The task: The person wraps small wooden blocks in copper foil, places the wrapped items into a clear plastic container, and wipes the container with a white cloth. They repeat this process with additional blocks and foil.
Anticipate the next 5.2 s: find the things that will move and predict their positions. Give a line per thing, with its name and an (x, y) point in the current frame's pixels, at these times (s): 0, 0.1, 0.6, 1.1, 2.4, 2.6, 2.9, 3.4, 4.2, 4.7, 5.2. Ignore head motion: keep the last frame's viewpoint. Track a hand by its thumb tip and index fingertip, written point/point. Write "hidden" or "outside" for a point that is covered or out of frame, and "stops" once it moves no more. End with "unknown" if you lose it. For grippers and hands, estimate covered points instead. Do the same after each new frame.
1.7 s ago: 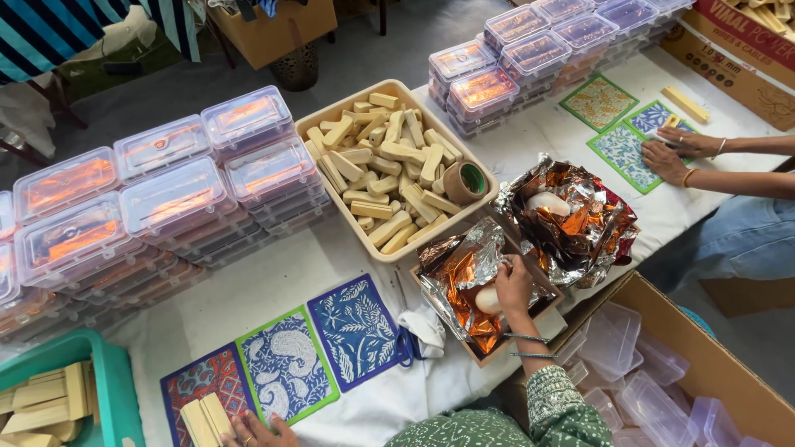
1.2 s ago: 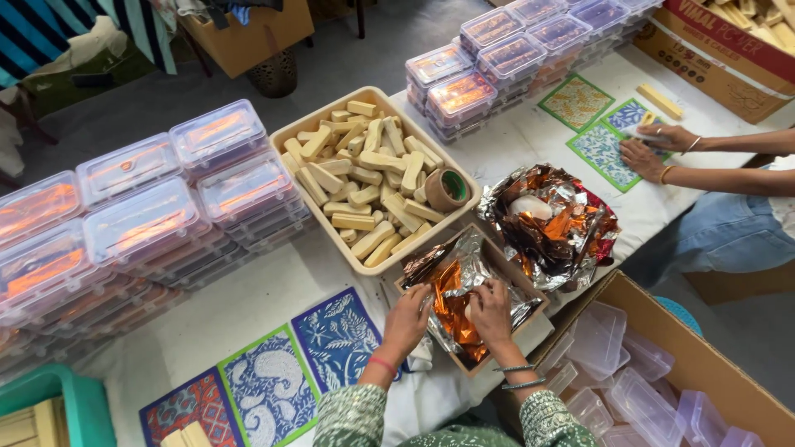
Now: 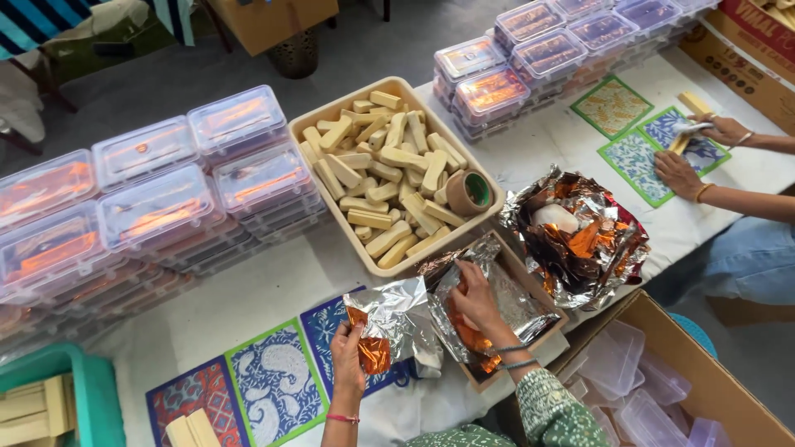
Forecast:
copper and silver foil sheet: (388, 325) (374, 329) (350, 333) (352, 348) (302, 360) (300, 359) (296, 361) (300, 361) (310, 349) (309, 353) (312, 365)
small pale wooden block: (181, 435) (181, 435) (181, 435) (181, 435) (181, 435) (181, 435) (181, 435) (181, 435) outside (192, 442) (265, 377)
left hand: (359, 322)/(361, 318) (352, 327)/(355, 321) (339, 338)/(342, 333) (322, 356)/(324, 349) (319, 383)/(306, 361) (330, 386)/(311, 359) (337, 398)/(313, 359) (337, 408)/(312, 365) (345, 380)/(330, 356) (352, 393)/(335, 358) (336, 396)/(322, 364)
right hand: (454, 288)/(458, 261) (452, 284)/(457, 258) (445, 314)/(446, 299) (365, 340)/(366, 331) (343, 378)/(342, 374) (342, 409)/(342, 419) (313, 418)/(317, 411) (299, 363)/(291, 347) outside (210, 429)/(194, 427) (274, 385)/(265, 366)

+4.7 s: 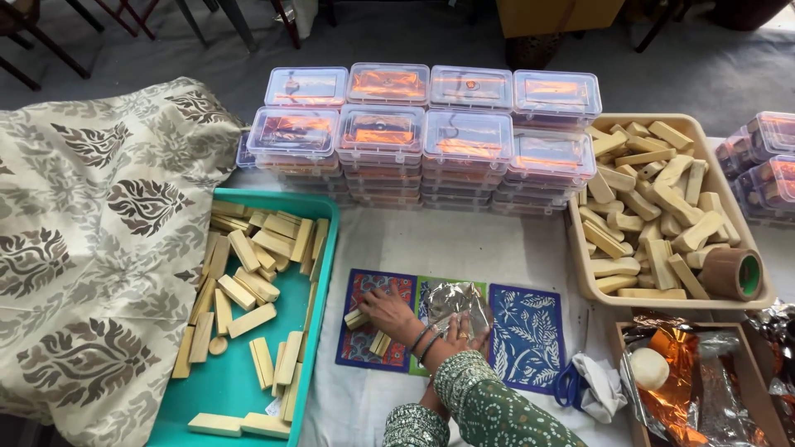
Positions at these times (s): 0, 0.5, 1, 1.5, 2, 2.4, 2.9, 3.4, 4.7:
copper and silver foil sheet: (455, 308) (447, 320) (444, 318) (444, 319) (447, 320) (448, 319) (447, 324) (447, 323) (461, 299)
small pale wooden block: (358, 318) (432, 305) (449, 295) (445, 300) (451, 300) (451, 300) (451, 302) hidden hidden
left hand: (491, 364)/(488, 327) (465, 357)/(466, 324) (468, 367)/(483, 342) (469, 382)/(484, 360) (471, 394)/(486, 361) (471, 394)/(487, 361) (469, 390)/(487, 360) (472, 393)/(485, 359) (450, 289)/(448, 280)
right hand: (374, 317)/(364, 308) (438, 315)/(437, 296) (458, 306)/(455, 289) (457, 309)/(452, 293) (471, 288)/(470, 267) (471, 288)/(471, 281) (475, 312)/(474, 306) (475, 319)/(473, 310) (484, 307)/(479, 297)

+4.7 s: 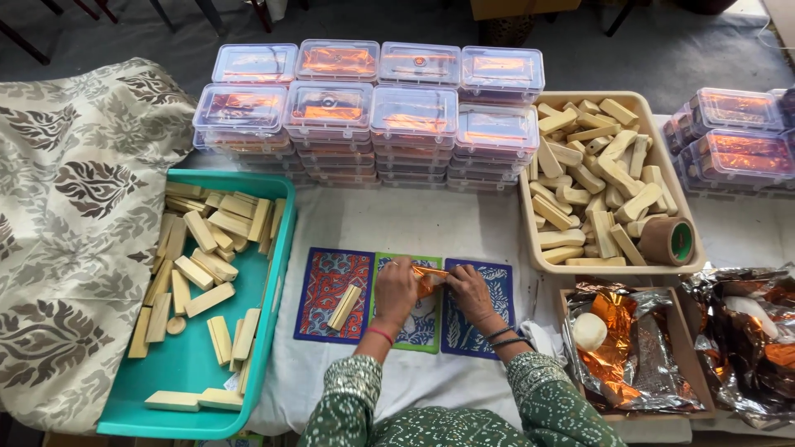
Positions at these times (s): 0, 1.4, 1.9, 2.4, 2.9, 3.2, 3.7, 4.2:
left hand: (414, 271)/(412, 262) (434, 306)/(430, 291) (437, 309)/(430, 293) (439, 313)/(435, 285) (435, 311)/(435, 287) (432, 313)/(436, 289) (412, 315)/(421, 291) (434, 318)/(431, 293)
right hand: (450, 288)/(445, 278) (462, 290)/(452, 280) (447, 293)/(463, 284) (465, 282)/(469, 276) (457, 283)/(458, 277) (454, 285)/(456, 270) (447, 284)/(448, 271) (448, 286)/(449, 273)

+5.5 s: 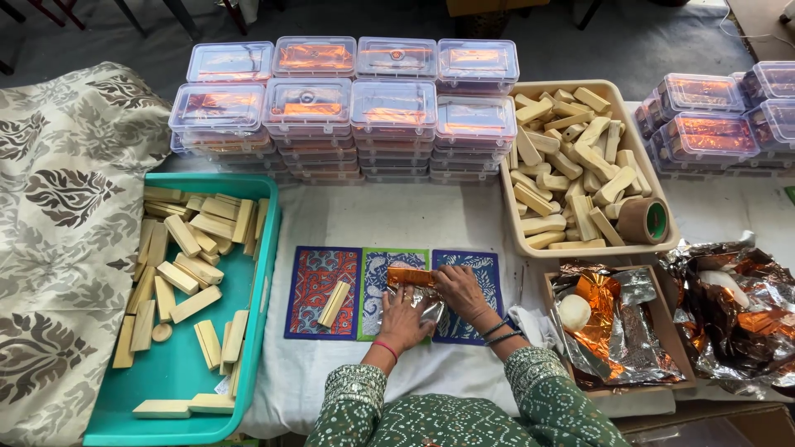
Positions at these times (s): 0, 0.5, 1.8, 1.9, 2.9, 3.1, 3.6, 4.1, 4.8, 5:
copper and silver foil sheet: (414, 286) (409, 295) (407, 297) (407, 296) (405, 291) (405, 290) (403, 292) (403, 296) stops
left hand: (435, 323)/(428, 294) (446, 357)/(445, 330) (445, 360)/(445, 329) (445, 361)/(445, 329) (445, 348)/(441, 316) (445, 348)/(440, 317) (446, 354)/(441, 321) (444, 360)/(440, 327) stops
right hand: (436, 285)/(435, 273) (438, 290)/(432, 279) (429, 294)/(429, 287) (429, 293)/(426, 279) (426, 288)/(425, 277) (426, 289)/(423, 272) (429, 300)/(420, 279) (429, 307)/(420, 289) (426, 307)/(422, 295) (428, 311)/(423, 299)

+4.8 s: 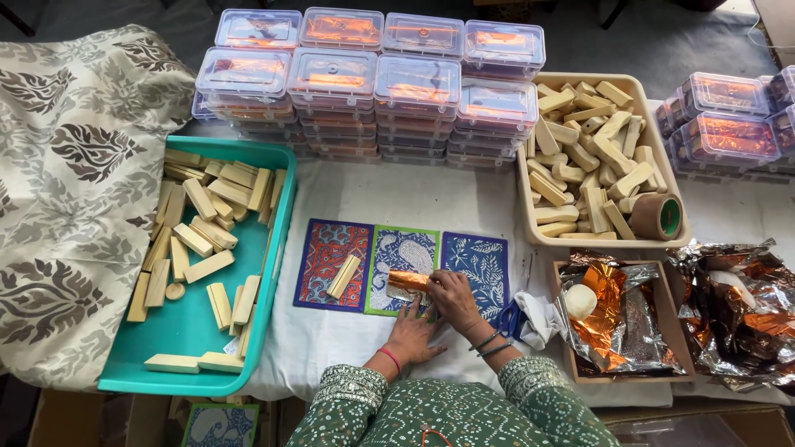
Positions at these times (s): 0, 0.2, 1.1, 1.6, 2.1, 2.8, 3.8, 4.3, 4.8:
copper and silver foil sheet: (407, 284) (409, 286) (419, 299) (422, 300) (399, 269) (317, 257) (316, 264) stops
small pale wooden block: (343, 276) (343, 276) (343, 276) (343, 276) (343, 276) (343, 276) (346, 273) (379, 278) (439, 273)
left hand: (446, 350)/(445, 316) (443, 351)/(443, 319) (407, 305)/(407, 284) (407, 311)/(404, 294) (386, 291)/(380, 287) (320, 276)/(310, 282) (347, 283)/(331, 274) (366, 288)/(361, 275) (424, 284)/(418, 267)
right hand: (431, 292)/(428, 281) (433, 296)/(429, 285) (438, 319)/(426, 304) (437, 308)/(441, 290) (449, 293)/(463, 270) (452, 300)/(460, 278) (452, 302)/(456, 279) (475, 320)/(479, 302) (535, 329)/(534, 308)

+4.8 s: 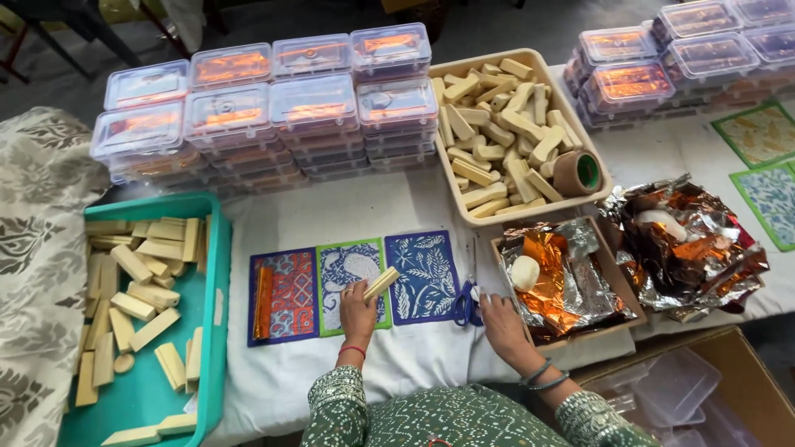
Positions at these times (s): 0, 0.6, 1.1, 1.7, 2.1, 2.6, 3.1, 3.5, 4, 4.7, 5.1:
small pale wooden block: (380, 284) (387, 280) (381, 281) (382, 266) (387, 276) (368, 273) (370, 285) (368, 268) (369, 275) stops
white cloth: (486, 298) (374, 282) (370, 291) (362, 285) (389, 251) (377, 291) (378, 276) (478, 281) (482, 294) (492, 299) (492, 299)
left hand: (376, 297)/(366, 282) (365, 300)/(363, 293) (369, 303)/(362, 292) (375, 287)/(377, 284) (379, 286)/(389, 289) (368, 279)/(379, 289) (377, 287)/(387, 306) (364, 283)/(359, 266) (370, 290)/(355, 271) (484, 265)/(485, 246) (522, 257)/(517, 237)
right hand: (489, 314)/(484, 294) (376, 306)/(366, 288) (388, 308)/(372, 292) (379, 299)/(370, 279) (398, 258)/(393, 243) (389, 303)/(383, 284) (391, 287)/(386, 284) (481, 299)/(481, 280) (487, 305)/(496, 289) (523, 260)/(525, 247) (520, 266)/(526, 251)

